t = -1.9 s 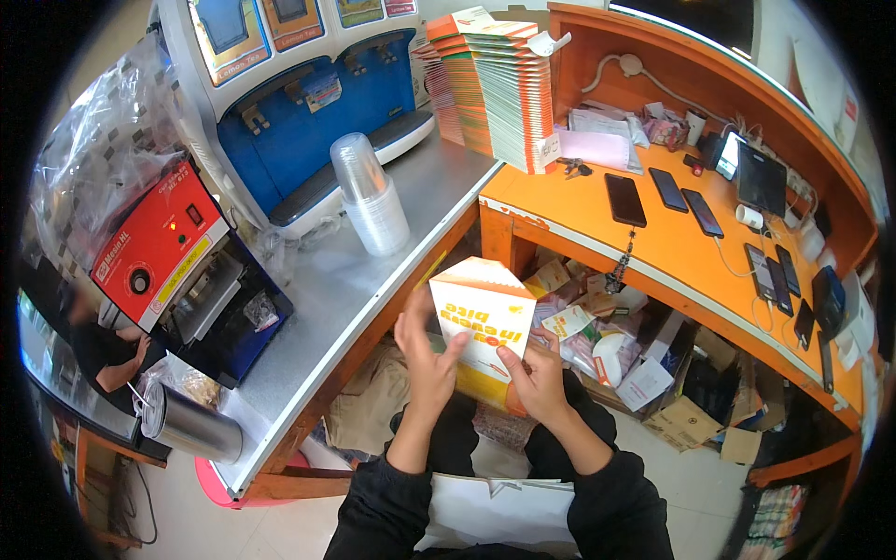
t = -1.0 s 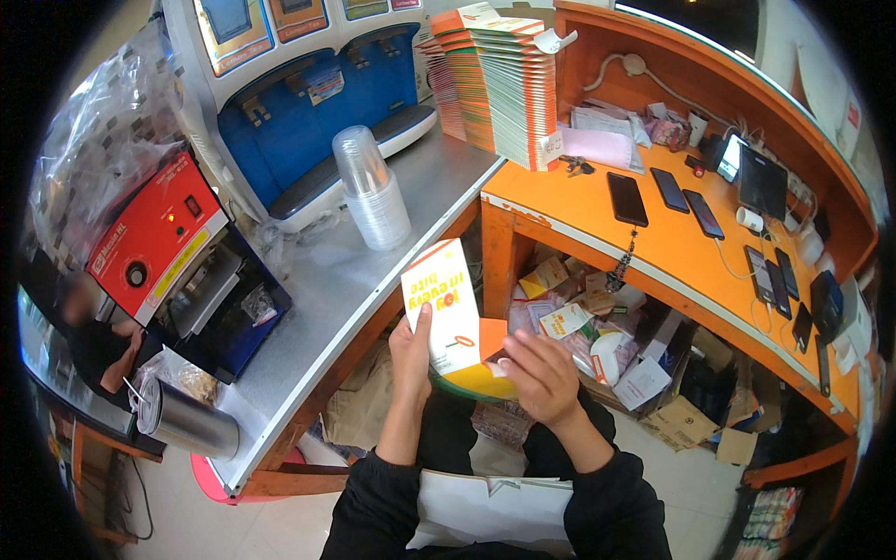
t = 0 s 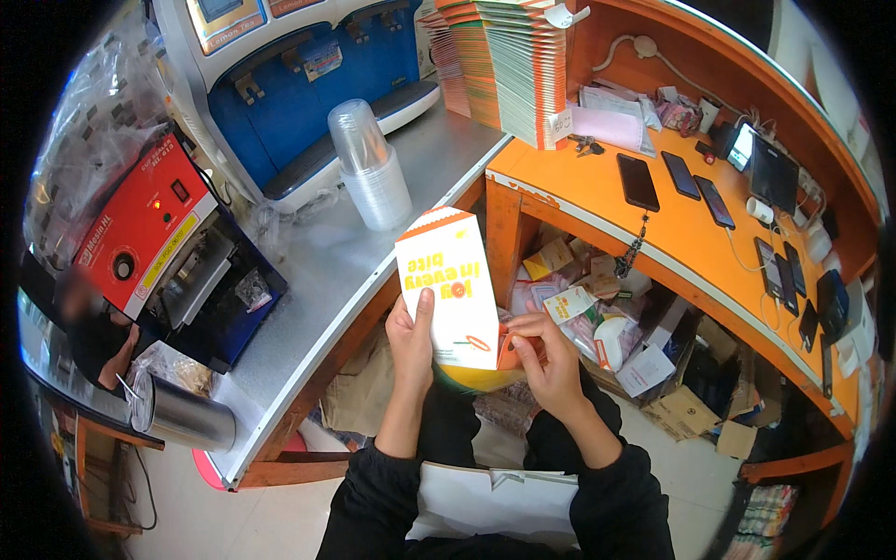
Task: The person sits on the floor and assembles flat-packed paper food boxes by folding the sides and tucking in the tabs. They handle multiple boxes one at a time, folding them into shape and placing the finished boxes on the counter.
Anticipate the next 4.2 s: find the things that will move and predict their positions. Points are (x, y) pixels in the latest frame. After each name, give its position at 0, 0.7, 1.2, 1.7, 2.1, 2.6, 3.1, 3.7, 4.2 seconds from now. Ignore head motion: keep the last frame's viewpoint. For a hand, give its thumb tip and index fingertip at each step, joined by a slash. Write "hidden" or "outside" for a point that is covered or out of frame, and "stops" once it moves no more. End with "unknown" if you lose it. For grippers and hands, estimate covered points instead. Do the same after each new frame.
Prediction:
white, yellow, orange and green paper food box: (455, 304) (473, 313) (502, 293) (485, 276) (431, 297) (456, 313) (440, 293) (535, 313) (538, 328)
left hand: (427, 291)/(437, 284) (448, 294)/(457, 290) (475, 310)/(480, 310) (472, 307)/(479, 302) (484, 325)/(477, 320) (512, 337)/(512, 322) (493, 320)/(491, 309) (464, 304)/(508, 315) (509, 328)/(505, 322)
right hand: (517, 338)/(518, 336) (512, 352)/(510, 324) (557, 302)/(585, 281) (488, 358)/(510, 316) (518, 343)/(530, 338) (528, 335)/(540, 330) (500, 355)/(509, 310) (488, 361)/(488, 334) (537, 318)/(554, 323)

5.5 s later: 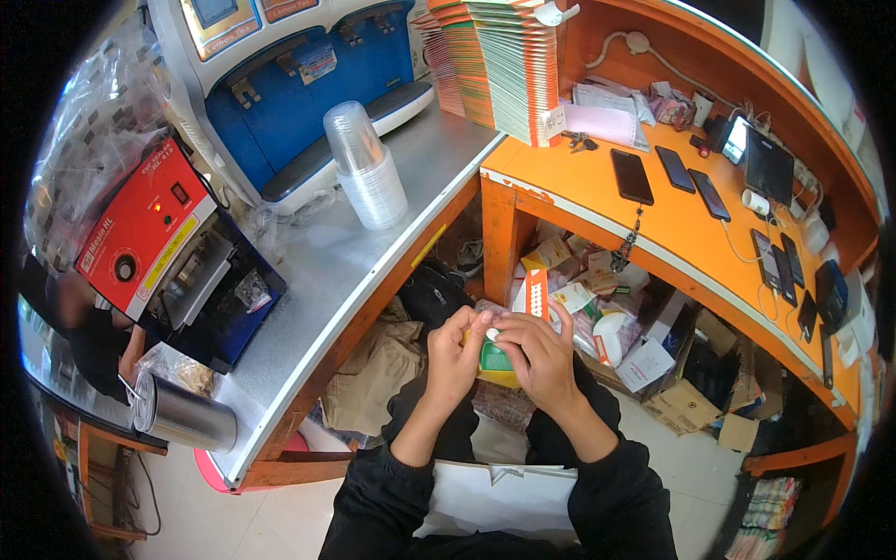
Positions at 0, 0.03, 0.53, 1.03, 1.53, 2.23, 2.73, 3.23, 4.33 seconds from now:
white, yellow, orange and green paper food box: (510, 339) (510, 339) (507, 328) (513, 352) (519, 332) (519, 299) (515, 291) (486, 311) (489, 349)
left hand: (486, 312)/(481, 336) (485, 312)/(481, 336) (479, 309)/(485, 330) (499, 317)/(501, 316) (490, 310)/(485, 330) (484, 307)/(489, 299) (489, 309)/(491, 307) (467, 301)/(465, 298) (501, 327)/(499, 319)
right hand: (500, 344)/(505, 337) (499, 344)/(504, 337) (495, 339)/(500, 326) (514, 320)/(514, 302) (556, 293)/(546, 308) (506, 332)/(521, 297) (490, 340)/(508, 290) (494, 341)/(498, 318) (516, 327)/(519, 317)

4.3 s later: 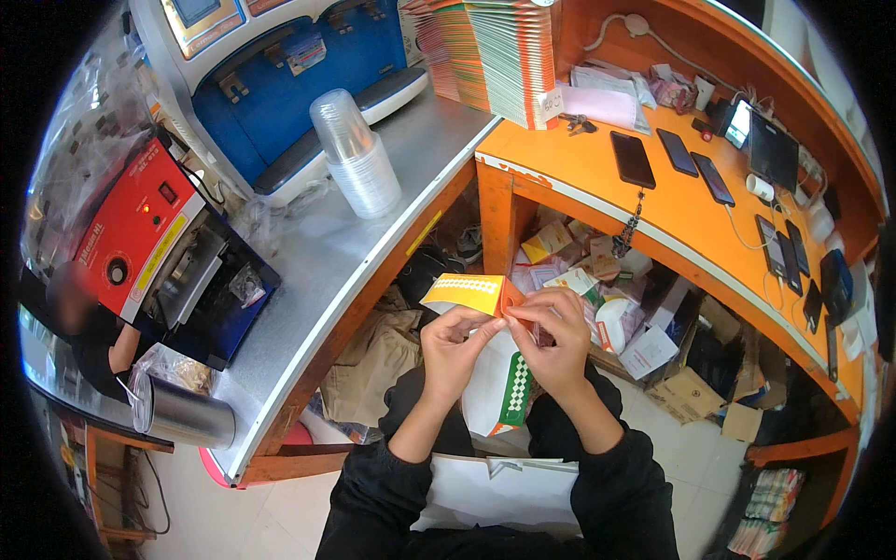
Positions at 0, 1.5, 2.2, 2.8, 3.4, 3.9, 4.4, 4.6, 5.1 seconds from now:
white, yellow, orange and green paper food box: (487, 343) (526, 271) (578, 288) stops
white, yellow, orange and green paper food box: (498, 494) (498, 494) (498, 494) (477, 502) (476, 507) (457, 541) (558, 273) (531, 254) (490, 313)
left hand: (498, 322)/(495, 314) (504, 322)/(499, 315) (414, 322)/(419, 317) (357, 414)/(362, 410) (368, 432)/(373, 426) (324, 435)/(330, 426) (466, 484)/(415, 331) (474, 326)/(459, 285) (518, 320)/(517, 307)
right hand: (513, 322)/(516, 312) (526, 301)/(549, 263) (460, 491)/(447, 448) (438, 520)/(431, 507) (439, 520)/(432, 493) (517, 509)/(514, 501) (550, 403)/(559, 407) (521, 348)/(526, 340) (540, 311)/(549, 312)

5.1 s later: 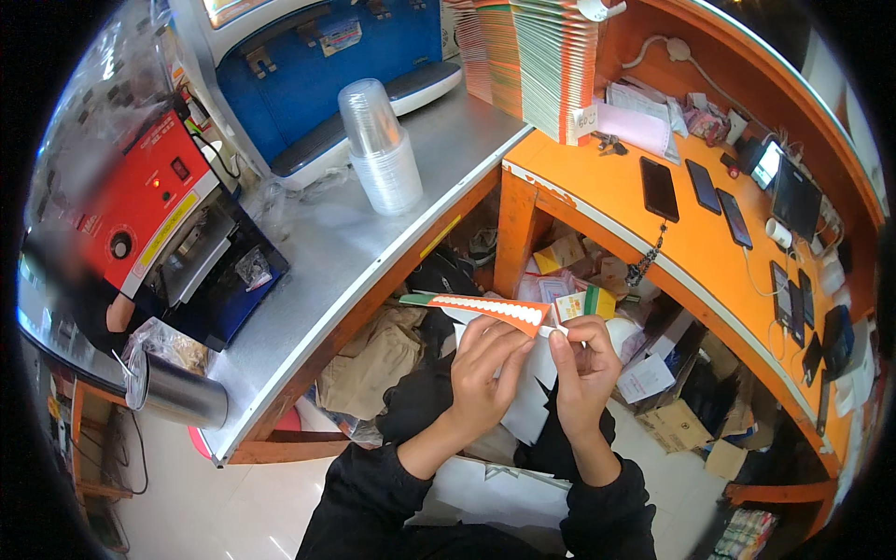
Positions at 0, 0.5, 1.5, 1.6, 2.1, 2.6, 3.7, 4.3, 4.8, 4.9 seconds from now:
white, yellow, orange and green paper food box: (501, 336) (506, 318) (546, 293) (533, 304) (526, 307) (507, 330) (461, 383) (529, 317) (481, 296) (483, 299)
left hand: (527, 344)/(528, 331) (513, 342)/(507, 332) (514, 341)/(517, 324) (526, 352)/(531, 335) (475, 307)/(476, 291) (482, 313)/(482, 314) (449, 364)/(452, 364) (501, 326)/(480, 303) (444, 294)/(448, 291) (446, 295)/(451, 292)
right hand: (551, 339)/(559, 341) (529, 338)/(539, 337) (527, 341)/(548, 303) (525, 344)/(538, 310) (492, 367)/(496, 327) (538, 334)/(543, 328) (468, 383)/(458, 370) (542, 327)/(541, 317) (563, 323)/(568, 316) (562, 330)/(571, 322)

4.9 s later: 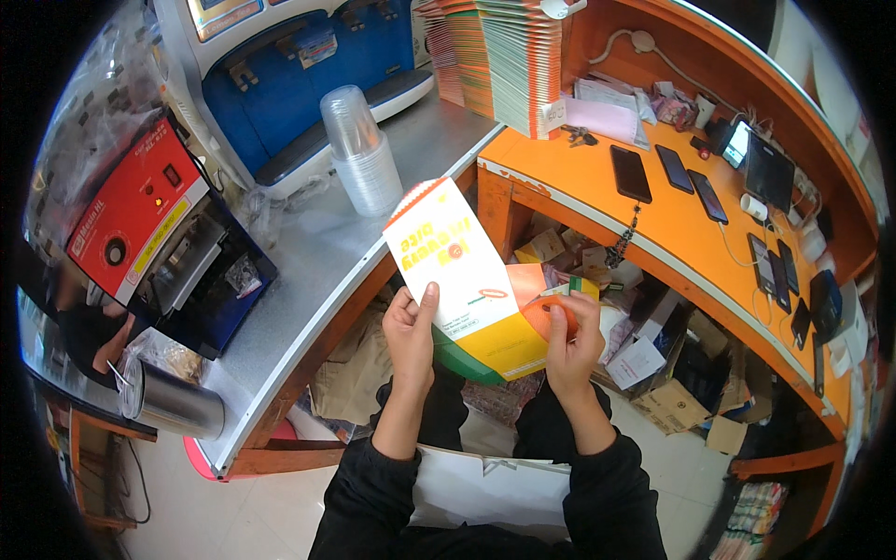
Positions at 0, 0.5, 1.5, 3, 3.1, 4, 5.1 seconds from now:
white, yellow, orange and green paper food box: (468, 286) (471, 281) (481, 297) (461, 332) (461, 331) (473, 324) (479, 331)
left hand: (432, 285)/(437, 283) (447, 291)/(448, 288) (458, 294)/(462, 289) (455, 348)/(454, 315) (454, 349)/(453, 316) (463, 337)/(468, 308) (466, 352)/(474, 320)
right hand: (547, 310)/(555, 301) (540, 316)/(544, 311) (534, 324)/(539, 319) (520, 332)/(524, 331) (519, 334)/(522, 331) (535, 320)/(535, 319) (532, 350)/(539, 347)

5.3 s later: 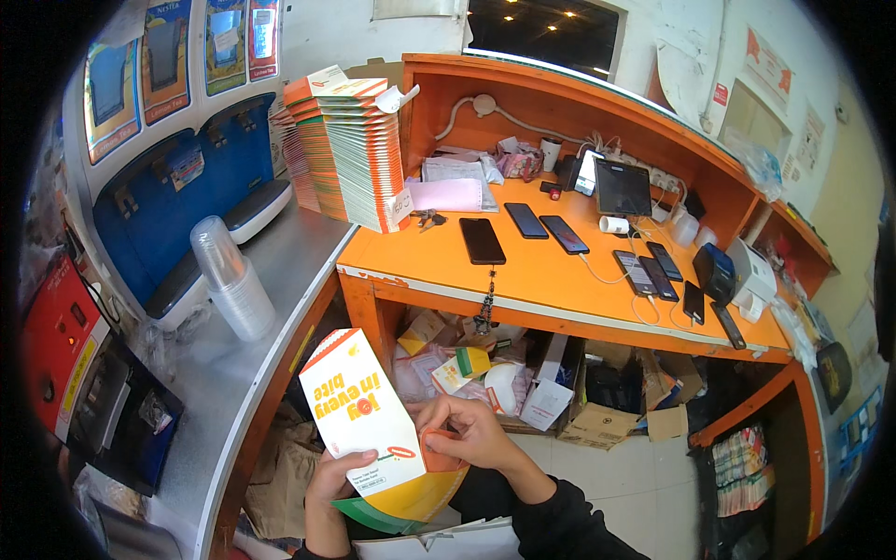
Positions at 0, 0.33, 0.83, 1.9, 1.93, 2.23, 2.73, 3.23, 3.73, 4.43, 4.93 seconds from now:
white, yellow, orange and green paper food box: (374, 430) (372, 423) (300, 549) outside outside outside (492, 514) (479, 439) (445, 451) (429, 400) (423, 411)
left hand: (368, 453)/(369, 421) (375, 458)/(369, 417) outside/(404, 549) outside/(448, 552) outside/(453, 556) outside/(447, 553) (500, 493)/(512, 458) (489, 403)/(494, 385) (456, 409)/(452, 405) (442, 412)/(437, 389) (441, 445)/(438, 410)
right hand: (423, 440)/(429, 435) (441, 427)/(447, 423) outside outside outside outside (603, 464)/(592, 426) (584, 359)/(584, 356) (531, 362)/(535, 361) (545, 371)/(548, 366) (543, 430)/(548, 429)

